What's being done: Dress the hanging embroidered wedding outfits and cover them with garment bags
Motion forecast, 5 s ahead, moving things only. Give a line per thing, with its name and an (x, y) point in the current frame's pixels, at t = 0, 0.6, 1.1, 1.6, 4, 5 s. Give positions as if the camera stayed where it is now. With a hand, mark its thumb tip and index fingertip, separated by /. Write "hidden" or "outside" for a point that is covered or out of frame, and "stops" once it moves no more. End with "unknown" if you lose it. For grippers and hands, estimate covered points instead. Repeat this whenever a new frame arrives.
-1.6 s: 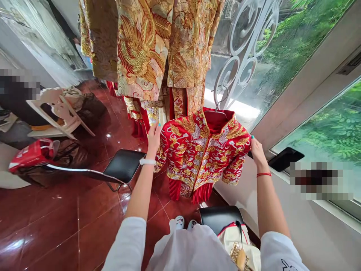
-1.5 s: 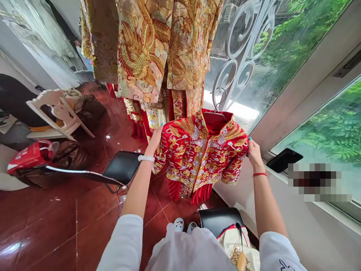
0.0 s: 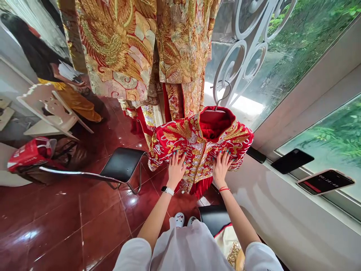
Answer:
wooden hanger with black arms: (240, 260) hidden hidden hidden (205, 202) (234, 145)
left hand: (183, 166)/(185, 156) (180, 172)/(178, 160) (177, 176)/(174, 165) (171, 179)/(172, 177) (173, 200)/(178, 197) (189, 147)/(191, 141)
right hand: (215, 162)/(217, 153) (210, 170)/(212, 159) (212, 176)/(214, 167) (213, 180)/(212, 183) (221, 213)/(222, 199) (240, 101)/(234, 111)

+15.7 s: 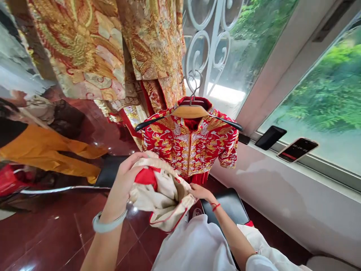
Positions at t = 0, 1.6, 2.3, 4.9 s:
cream skirt with red trim: (162, 194) (191, 186) (177, 194) (182, 170)
left hand: (147, 166)/(147, 160) (148, 174)/(151, 167) (157, 168)/(162, 163) (149, 127)/(162, 121)
right hand: (191, 186)/(191, 186) (230, 161)/(224, 164) (193, 180)/(187, 179) (224, 130)/(222, 120)

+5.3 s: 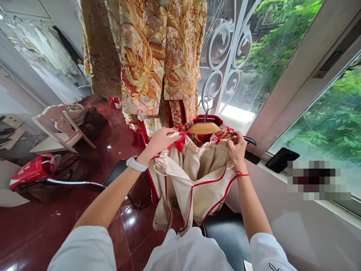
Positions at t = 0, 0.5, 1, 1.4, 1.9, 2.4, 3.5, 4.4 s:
cream skirt with red trim: (192, 179) (190, 175) (192, 178) (192, 181) (194, 182) (195, 183) (197, 201) (197, 205)
left hand: (180, 136)/(179, 136) (159, 126)/(162, 123) (178, 123)/(180, 121) (177, 135)/(181, 131) (181, 141)/(182, 131) (161, 139)/(166, 143) (182, 212)/(184, 203) (172, 211)/(179, 200)
right hand: (230, 142)/(229, 136) (230, 145)/(231, 138) (231, 146)/(229, 139) (228, 142)/(227, 135) (228, 142)/(228, 135) (230, 147)/(232, 131) (205, 172)/(209, 151) (211, 175)/(213, 154)

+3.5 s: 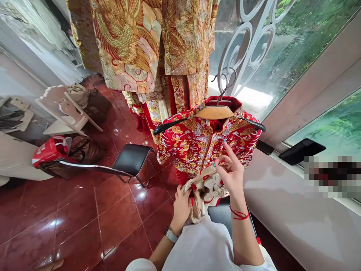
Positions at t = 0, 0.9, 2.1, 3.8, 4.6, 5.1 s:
cream skirt with red trim: (204, 192) (204, 196) (191, 165) (194, 165) (201, 167) (195, 170)
left hand: (187, 199)/(190, 190) (177, 197)/(184, 187) (151, 133)/(161, 132) (163, 112)/(173, 113) (185, 123)/(188, 119) (189, 125)/(192, 121)
right hand: (217, 166)/(222, 141) (224, 170)/(228, 145) (230, 129)/(242, 118) (237, 134)/(234, 120) (235, 159)/(239, 143) (236, 179)/(226, 167)

